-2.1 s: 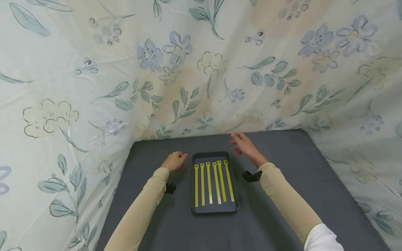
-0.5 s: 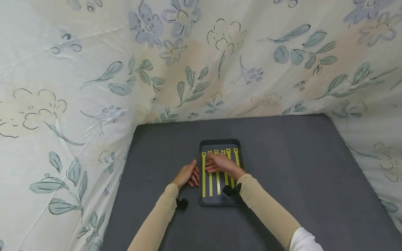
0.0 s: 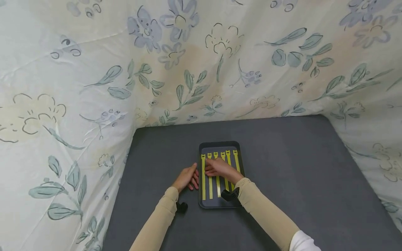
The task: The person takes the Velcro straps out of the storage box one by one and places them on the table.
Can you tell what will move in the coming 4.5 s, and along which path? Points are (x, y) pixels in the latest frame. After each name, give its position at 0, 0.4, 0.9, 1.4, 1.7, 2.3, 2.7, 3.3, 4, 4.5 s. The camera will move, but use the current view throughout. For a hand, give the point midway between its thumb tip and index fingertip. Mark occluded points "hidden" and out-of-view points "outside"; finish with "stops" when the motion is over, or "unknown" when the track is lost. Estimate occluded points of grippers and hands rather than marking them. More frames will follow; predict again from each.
yellow Velcro strap: (203, 176) (202, 176) (200, 176) (200, 176) (199, 174) (201, 175) (204, 170) (206, 162) (216, 153) (225, 149)
right hand: (207, 162) (204, 165) (199, 169) (199, 167) (200, 167) (202, 167) (205, 162) (208, 154) (218, 144) (226, 140)

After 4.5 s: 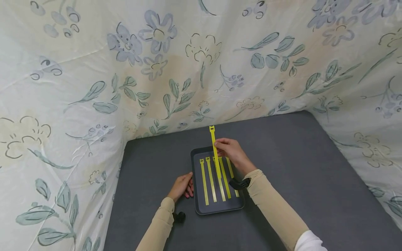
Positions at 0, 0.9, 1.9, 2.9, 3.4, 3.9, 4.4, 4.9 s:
yellow Velcro strap: (216, 152) (230, 149) (239, 153) (244, 158) (242, 161) (242, 164) (242, 168) (243, 167)
right hand: (215, 143) (230, 140) (239, 145) (243, 150) (244, 154) (244, 156) (243, 161) (243, 161)

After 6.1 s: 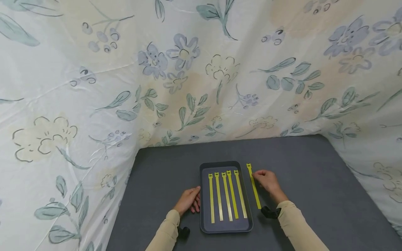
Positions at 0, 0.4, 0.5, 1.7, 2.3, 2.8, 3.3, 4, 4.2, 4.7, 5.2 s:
right hand: (255, 175) (247, 168) (242, 166) (218, 173) (216, 180) (215, 183) (210, 186) (207, 186) (206, 187) (203, 190) (202, 191)

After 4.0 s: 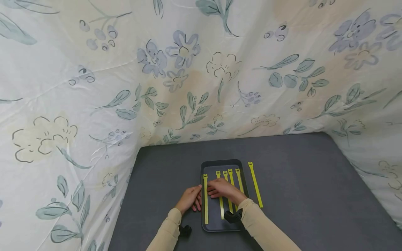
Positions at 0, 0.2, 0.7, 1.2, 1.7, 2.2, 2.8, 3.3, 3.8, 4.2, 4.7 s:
yellow Velcro strap: (206, 199) (205, 199) (206, 200) (205, 200) (206, 200) (205, 197) (205, 192) (208, 185) (211, 179) (218, 175) (226, 171)
right hand: (208, 186) (207, 187) (204, 190) (203, 190) (204, 189) (204, 187) (205, 183) (208, 177) (212, 171) (218, 167) (227, 162)

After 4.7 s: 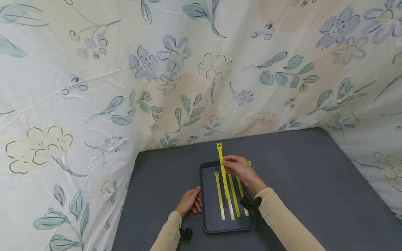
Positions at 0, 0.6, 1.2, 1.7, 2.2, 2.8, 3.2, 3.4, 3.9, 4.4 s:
yellow Velcro strap: (224, 171) (235, 166) (247, 166) (253, 165) (259, 165) (262, 171) (263, 175) stops
right hand: (223, 161) (235, 156) (247, 156) (254, 156) (260, 156) (263, 162) (263, 167) stops

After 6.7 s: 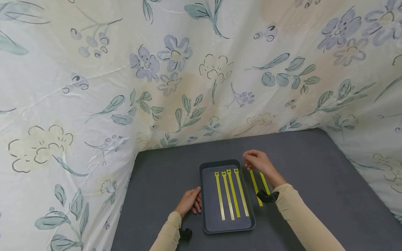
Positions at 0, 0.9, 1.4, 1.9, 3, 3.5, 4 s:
right hand: (246, 155) (226, 162) (223, 173) (220, 180) (219, 190) (218, 192) (216, 193)

